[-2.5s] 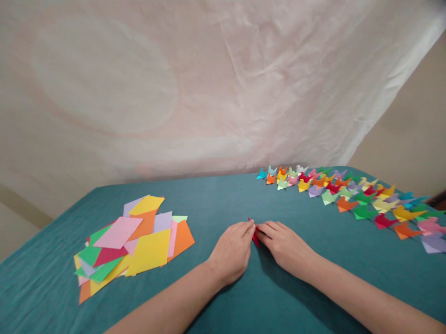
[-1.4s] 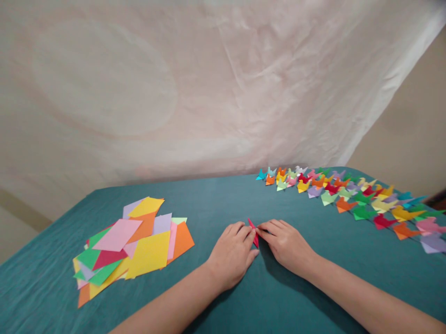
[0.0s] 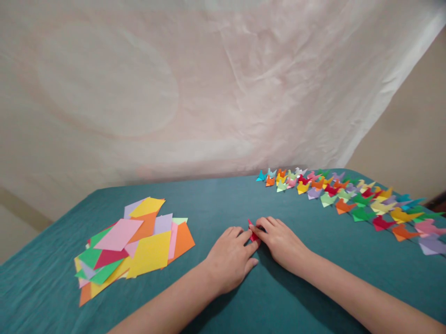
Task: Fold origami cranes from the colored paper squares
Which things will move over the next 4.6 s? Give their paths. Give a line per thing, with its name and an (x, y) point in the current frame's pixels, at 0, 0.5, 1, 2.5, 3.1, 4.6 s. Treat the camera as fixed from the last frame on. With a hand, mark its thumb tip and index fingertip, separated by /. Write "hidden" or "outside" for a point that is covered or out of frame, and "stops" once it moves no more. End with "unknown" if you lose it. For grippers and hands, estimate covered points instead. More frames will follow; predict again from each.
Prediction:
left hand: (260, 262)/(261, 245) (260, 263)/(261, 245) (260, 265)/(261, 245) (252, 252)/(254, 232) (254, 253)/(256, 229) (258, 250)/(258, 236)
right hand: (261, 236)/(251, 229) (255, 228)/(248, 223) (272, 238)/(252, 231) (268, 241)/(255, 235) stops

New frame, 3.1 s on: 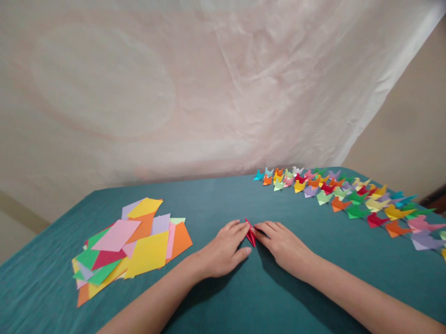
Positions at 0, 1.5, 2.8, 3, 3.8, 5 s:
left hand: (250, 252)/(253, 228) (254, 248)/(255, 235) (246, 232)/(248, 232) (246, 230)/(246, 232) (247, 231)/(245, 226) (251, 255)/(253, 244)
right hand: (265, 240)/(252, 234) (265, 240)/(251, 233) (272, 240)/(252, 230) (274, 242)/(254, 231) (269, 242)/(249, 231) (265, 240)/(247, 231)

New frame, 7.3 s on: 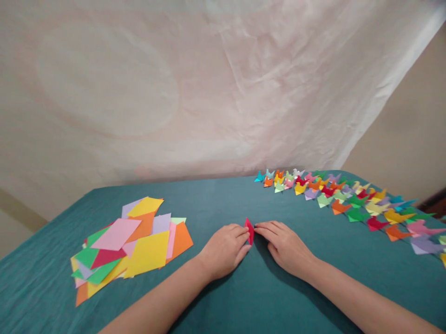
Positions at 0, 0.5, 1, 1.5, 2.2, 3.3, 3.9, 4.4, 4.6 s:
left hand: (252, 248)/(255, 238) (250, 245)/(253, 241) (246, 240)/(248, 240) (247, 242)/(251, 233) (246, 237)/(250, 224) (250, 233)/(243, 221) (249, 232)/(244, 232) (255, 230)/(251, 223) (258, 231)/(258, 228)
right hand: (272, 241)/(254, 233) (267, 240)/(249, 230) (262, 241)/(247, 232) (264, 241)/(247, 231) (263, 245)/(247, 241) (262, 250)/(247, 247) (265, 248)/(248, 247) (267, 235)/(265, 234) (265, 230)/(264, 232)

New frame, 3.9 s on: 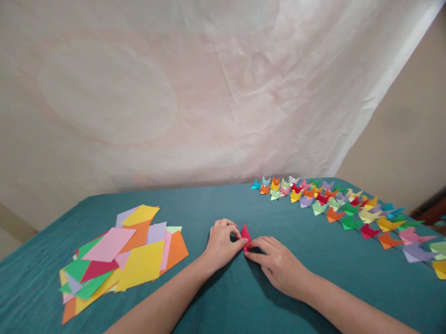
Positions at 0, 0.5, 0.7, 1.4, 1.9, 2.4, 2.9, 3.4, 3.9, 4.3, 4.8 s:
red folded origami paper: (246, 238) (253, 238) (254, 239) (254, 247) (254, 249) stops
left hand: (245, 241)/(241, 241) (251, 240)/(247, 232) (254, 240)/(254, 237) (258, 242)/(255, 247) (259, 244)/(256, 249) (258, 244)/(256, 249) (259, 244)/(256, 250) (260, 244)/(256, 249) (259, 245)/(256, 250) (259, 247)/(257, 250) (260, 245)/(261, 249)
right hand: (261, 258)/(244, 257) (262, 244)/(261, 243) (261, 240)/(260, 241) (266, 238)/(260, 234) (265, 242)/(261, 240) (266, 244)/(261, 240) (267, 246)/(262, 241) (266, 245)/(262, 241) stops

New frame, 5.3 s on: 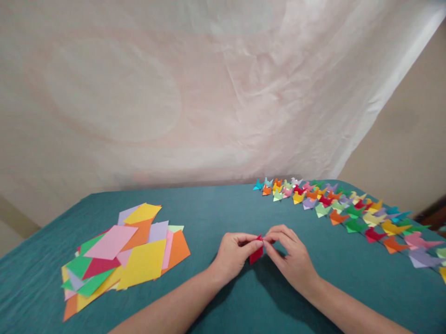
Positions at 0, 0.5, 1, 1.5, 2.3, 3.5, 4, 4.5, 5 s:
red folded origami paper: (256, 251) (256, 251) (255, 249) (256, 244) (259, 242) (251, 244) stops
left hand: (264, 244)/(265, 245) (263, 242)/(264, 245) (263, 237)/(262, 247) (257, 231)/(261, 238) (257, 238)/(253, 232) (247, 236)/(245, 235) (248, 243)/(252, 243) (247, 258)/(253, 251) (243, 268)/(257, 261)
right hand: (268, 243)/(266, 245) (268, 244)/(264, 245) (269, 243)/(266, 245) (264, 247)/(262, 250) (264, 240)/(265, 251) (260, 246)/(254, 249) (260, 251)/(249, 251) (260, 250)/(252, 248) (261, 252)/(253, 249)

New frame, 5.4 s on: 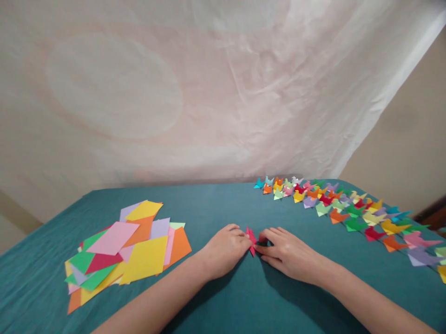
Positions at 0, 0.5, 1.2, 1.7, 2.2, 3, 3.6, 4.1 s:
left hand: (246, 251)/(250, 250) (248, 247)/(246, 247) (248, 242)/(248, 244) (250, 240)/(247, 240) (249, 242)/(248, 237) (253, 253)/(254, 246) (253, 257)/(254, 246) (251, 257)/(252, 243)
right hand: (264, 256)/(256, 253) (259, 248)/(254, 249) (256, 240)/(256, 246) (256, 238)/(257, 243) (257, 238)/(258, 243) (256, 239)/(258, 243) (257, 239)/(257, 241) (262, 241)/(253, 239)

